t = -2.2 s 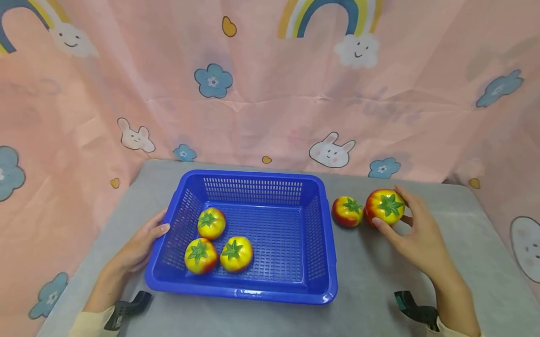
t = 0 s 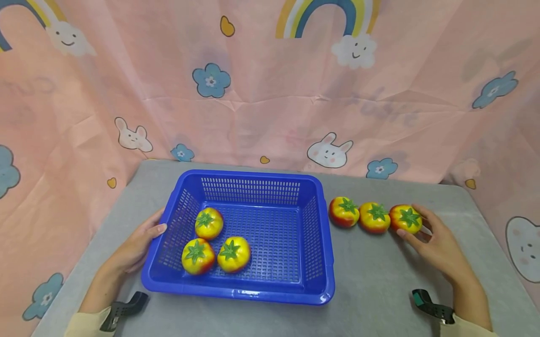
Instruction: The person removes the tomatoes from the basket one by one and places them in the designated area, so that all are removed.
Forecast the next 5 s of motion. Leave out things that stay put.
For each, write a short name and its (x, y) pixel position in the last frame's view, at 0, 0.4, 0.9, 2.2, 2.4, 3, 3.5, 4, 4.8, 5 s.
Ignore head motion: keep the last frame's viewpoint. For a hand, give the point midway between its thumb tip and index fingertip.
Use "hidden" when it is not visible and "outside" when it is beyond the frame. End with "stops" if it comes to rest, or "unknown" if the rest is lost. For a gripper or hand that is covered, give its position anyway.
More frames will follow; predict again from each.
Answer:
right hand: (409, 216) (410, 216) (411, 213) (399, 206) (385, 206) (348, 214) (333, 215) (312, 210) (260, 215) (251, 220)

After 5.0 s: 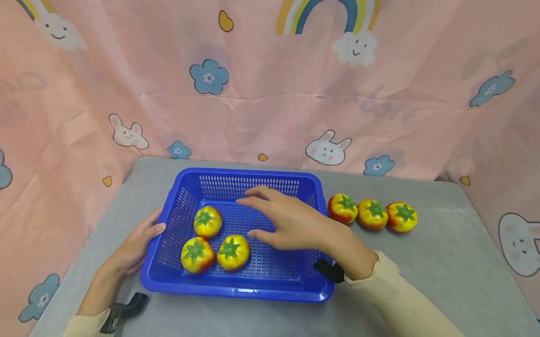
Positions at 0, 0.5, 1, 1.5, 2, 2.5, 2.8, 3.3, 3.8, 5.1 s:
yellow-red tomato: (233, 253) (233, 253) (233, 253) (234, 254) (236, 252) (240, 245) (244, 238) (262, 225) (283, 219) (341, 223)
right hand: (251, 218) (242, 234) (239, 248) (237, 253) (238, 252) (243, 243) (247, 237) (265, 225) (289, 217) (346, 219)

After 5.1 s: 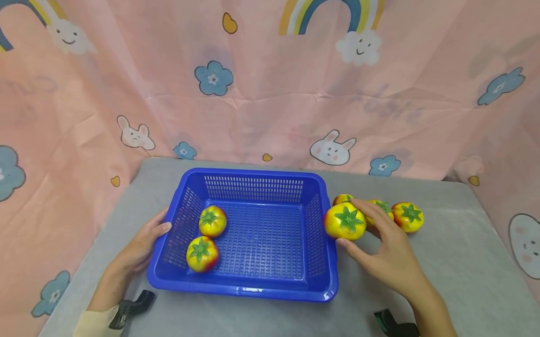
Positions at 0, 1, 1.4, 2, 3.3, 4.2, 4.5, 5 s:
yellow-red tomato: (345, 223) (354, 232) (353, 236) stops
right hand: (350, 219) (360, 229) (357, 232) (357, 233) (359, 234) (357, 225) (345, 221) (331, 214)

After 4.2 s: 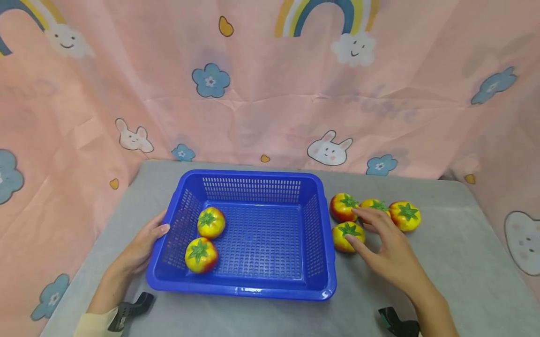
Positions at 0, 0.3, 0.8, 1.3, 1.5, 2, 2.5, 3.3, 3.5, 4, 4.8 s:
right hand: (355, 224) (343, 221) (329, 213) (300, 213) (284, 211) (256, 209) (238, 211) (225, 213) (224, 214) (217, 216) (213, 221)

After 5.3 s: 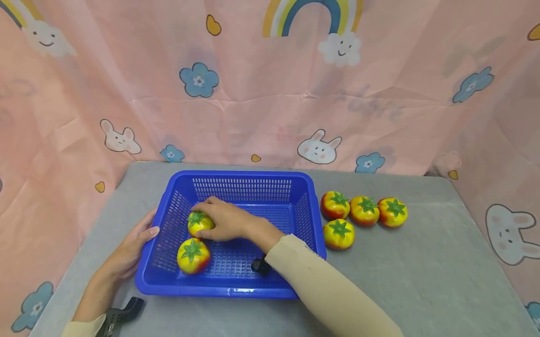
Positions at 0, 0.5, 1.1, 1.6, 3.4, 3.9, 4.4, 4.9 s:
yellow-red tomato: (201, 224) (204, 221) (206, 217) (213, 211) (277, 209) (294, 211) (313, 216) (329, 221)
right hand: (203, 222) (207, 218) (208, 215) (215, 210) (282, 210) (299, 212) (318, 217) (334, 221)

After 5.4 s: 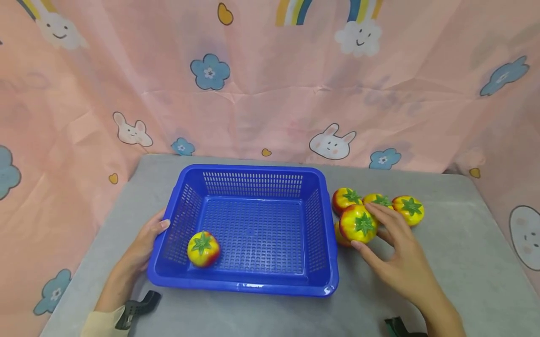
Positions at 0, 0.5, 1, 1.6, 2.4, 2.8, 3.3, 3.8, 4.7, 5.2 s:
yellow-red tomato: (359, 225) (370, 226) (384, 228) (388, 232) (386, 237) stops
right hand: (364, 225) (374, 224) (388, 226) (393, 229) (390, 235) (388, 237) (387, 236) (387, 235) (393, 228) (380, 219)

